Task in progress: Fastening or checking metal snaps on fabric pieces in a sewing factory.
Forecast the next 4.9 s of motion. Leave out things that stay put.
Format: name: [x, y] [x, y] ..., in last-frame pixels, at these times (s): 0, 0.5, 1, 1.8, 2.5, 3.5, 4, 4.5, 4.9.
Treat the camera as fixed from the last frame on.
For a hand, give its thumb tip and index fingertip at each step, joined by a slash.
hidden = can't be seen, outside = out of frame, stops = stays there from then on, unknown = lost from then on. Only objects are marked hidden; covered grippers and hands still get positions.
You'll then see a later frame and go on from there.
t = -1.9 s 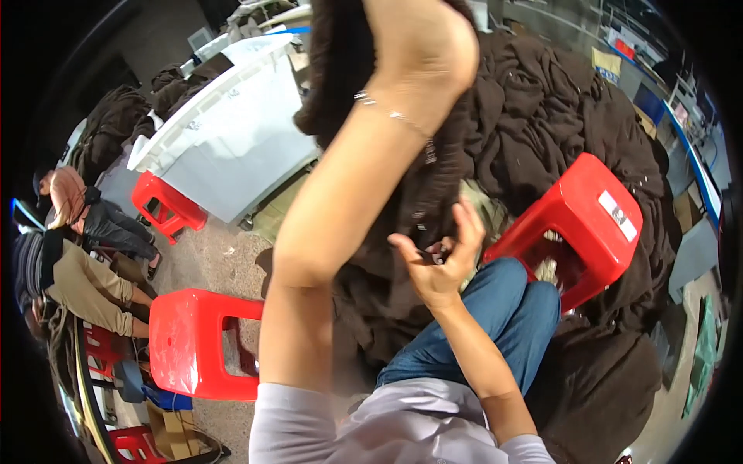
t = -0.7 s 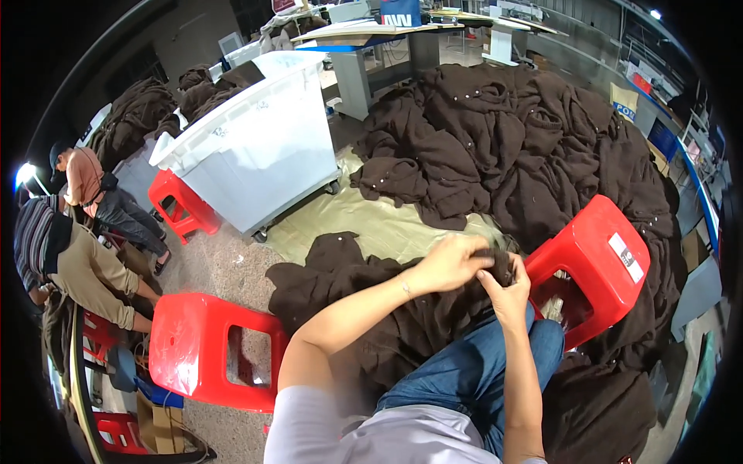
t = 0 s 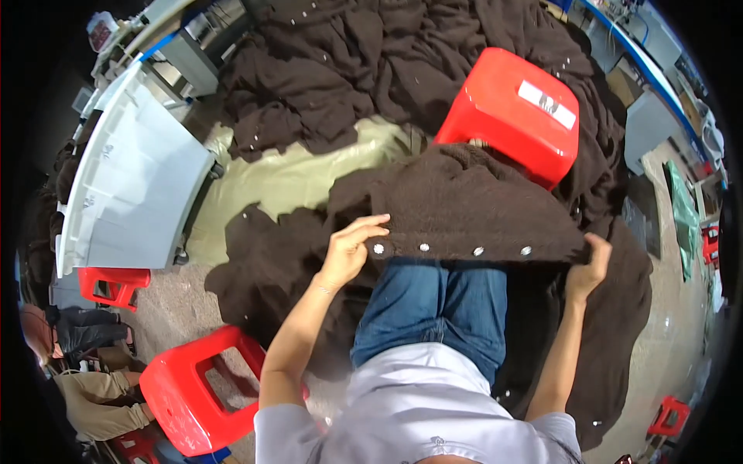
brown knit cardigan with silver buttons: [464, 215] [447, 238] [448, 235] [458, 235] [459, 235] [466, 236] stops
small metal thread snips: hidden [534, 308] [494, 306] [482, 303] [422, 283] [476, 297] [480, 285] [478, 287] [455, 293]
left hand: [359, 243]/[384, 230] [375, 265]/[377, 259] [398, 267]/[391, 252] [417, 272]/[428, 267] [404, 269]/[406, 271] [436, 272]/[440, 269] [445, 277]/[448, 270] [449, 273]/[450, 271] [440, 270]/[441, 270]
right hand: [589, 253]/[591, 236] [528, 305]/[527, 292] [489, 301]/[485, 291] [469, 298]/[467, 292] [432, 280]/[418, 302] [464, 293]/[461, 299] [472, 279]/[471, 302] [469, 282]/[465, 301] [467, 285]/[445, 306]

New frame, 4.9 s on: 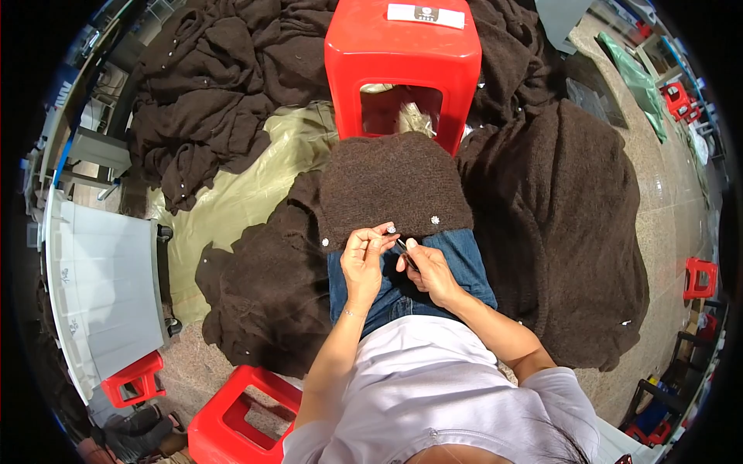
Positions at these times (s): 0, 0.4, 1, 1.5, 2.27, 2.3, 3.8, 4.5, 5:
brown knit cardigan with silver buttons: [392, 186] [391, 185] [405, 183] [409, 180] [392, 186] [390, 185] [329, 206] [461, 142] [648, 135]
small metal thread snips: [405, 252] [398, 246] [454, 248] [451, 251] [427, 234] [429, 235] [374, 251] hidden hidden
left hand: [378, 235]/[380, 234] [382, 243]/[384, 242] [402, 236]/[399, 235] [427, 229]/[426, 228] [418, 229]/[421, 231] [420, 229]/[423, 231] [362, 253]/[352, 236] [322, 223]/[325, 202] unknown
right hand: [413, 239]/[402, 268] [403, 238]/[400, 266] [443, 244]/[436, 262] [460, 236]/[439, 255] [436, 231]/[428, 256] [438, 231]/[430, 256] [363, 257]/[357, 232] unknown

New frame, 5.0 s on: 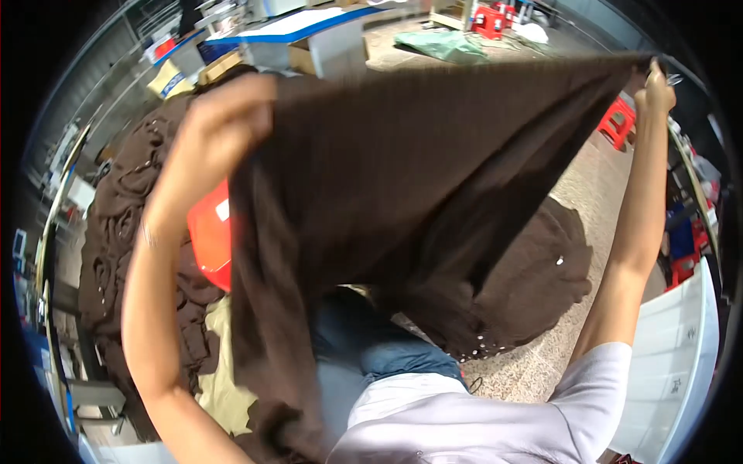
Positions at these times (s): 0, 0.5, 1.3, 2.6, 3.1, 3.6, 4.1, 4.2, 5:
brown knit cardigan with silver buttons: [406, 174] [561, 108] [373, 276] stops
brown knit cardigan with silver buttons: hidden hidden [300, 440] [283, 434] [281, 399] [256, 390] [235, 361] [237, 368] [235, 382]
small metal thread snips: hidden hidden [352, 337] [304, 355] [256, 357] [216, 282] [112, 306] [119, 283] [185, 337]
left hand: [241, 136]/[253, 111] [387, 85]/[402, 72] [327, 440]/[321, 442] [319, 401]/[310, 398] [294, 401]/[277, 409] [260, 413]/[265, 411] [297, 373]/[290, 369] [276, 383]/[275, 382] [300, 386]/[264, 387]
right hand: [655, 56]/[655, 58] [712, 258]/[717, 258] [347, 348]/[358, 351] [298, 366]/[300, 362] [261, 379]/[260, 368] [211, 295]/[211, 291] [117, 320]/[113, 310] [127, 311]/[120, 296] [181, 357]/[182, 356]

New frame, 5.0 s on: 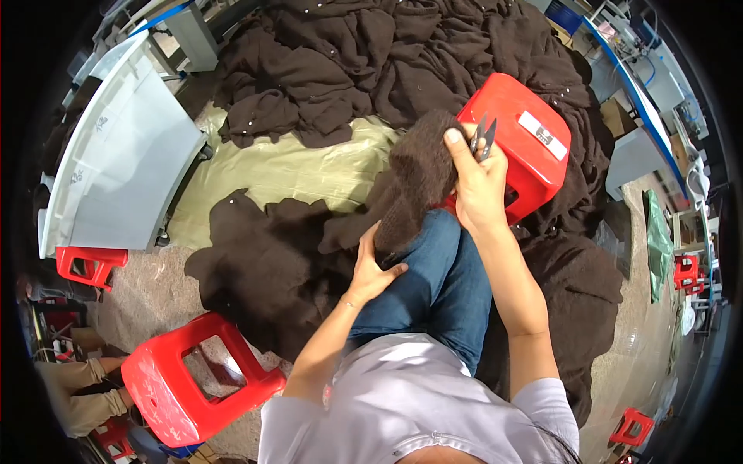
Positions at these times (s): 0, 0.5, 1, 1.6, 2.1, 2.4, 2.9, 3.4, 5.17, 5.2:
brown knit cardigan with silver buttons: [401, 197] [459, 201] [446, 242] [439, 233] [436, 230] [440, 234] [437, 234] [447, 237] [457, 241] [458, 241]
small metal thread snips: [483, 139] [635, 215] [548, 300] [476, 254] [465, 253] [432, 274] [470, 268] [470, 286] [495, 294] [495, 294]
left hand: [403, 262]/[377, 222] [368, 226]/[370, 217] [395, 257]/[396, 253] [418, 258]/[406, 232] [398, 264]/[391, 246] [402, 266]/[397, 248] [386, 257]/[383, 246] [416, 262]/[417, 255] [440, 273]/[444, 271] [440, 273]/[444, 272]
right hand: [449, 135]/[443, 133] [630, 202]/[629, 199] [540, 294]/[542, 293] [476, 257]/[481, 251] [463, 250]/[467, 245] [424, 269]/[423, 263] [457, 263]/[451, 263] [461, 280]/[454, 282] [488, 286]/[479, 288] [488, 286]/[479, 288]

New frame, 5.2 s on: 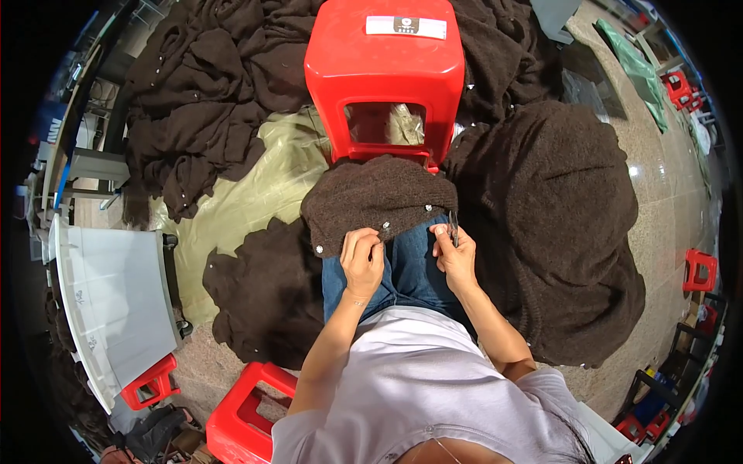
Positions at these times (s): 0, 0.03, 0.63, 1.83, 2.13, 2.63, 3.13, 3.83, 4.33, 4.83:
small metal thread snips: [454, 230] [454, 229] [456, 228] [414, 222] [413, 222] [420, 244] [414, 248] [391, 243] [390, 239] [451, 221]
left hand: [377, 241]/[375, 241] [377, 242]/[376, 241] [376, 237]/[373, 224] [370, 231]/[371, 229] [382, 235]/[372, 221] [382, 233]/[377, 221] [372, 226]/[374, 226] [373, 230]/[376, 231] [375, 232]/[378, 233] [381, 224]/[383, 224]
right hand: [439, 226]/[433, 232] [439, 226]/[433, 232] [440, 224]/[434, 229] [397, 223]/[390, 223] [399, 223]/[390, 223] [406, 245]/[400, 246] [419, 234]/[399, 249] [398, 233]/[393, 261] [399, 231]/[395, 258] [444, 221]/[436, 236]

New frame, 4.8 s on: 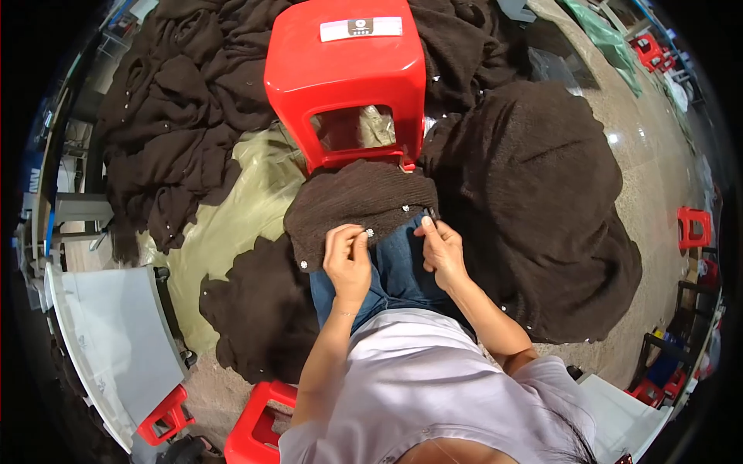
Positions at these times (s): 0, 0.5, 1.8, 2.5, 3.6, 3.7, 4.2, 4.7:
small metal thread snips: [431, 218] [427, 185] [440, 211] [419, 201] [425, 198] [431, 197] [425, 210] [450, 208]
left hand: [361, 232]/[363, 231] [381, 209]/[385, 186] [334, 211]/[337, 210] [389, 219]/[388, 210] [368, 207]/[365, 208] [350, 210]/[349, 211] [290, 251]/[297, 250] [297, 260]/[301, 256]
right hand: [424, 219]/[418, 236] [420, 194]/[416, 180] [427, 213]/[423, 209] [406, 205]/[403, 200] [410, 200]/[407, 204] [414, 198]/[411, 204] [408, 208]/[409, 203] [433, 203]/[426, 219]

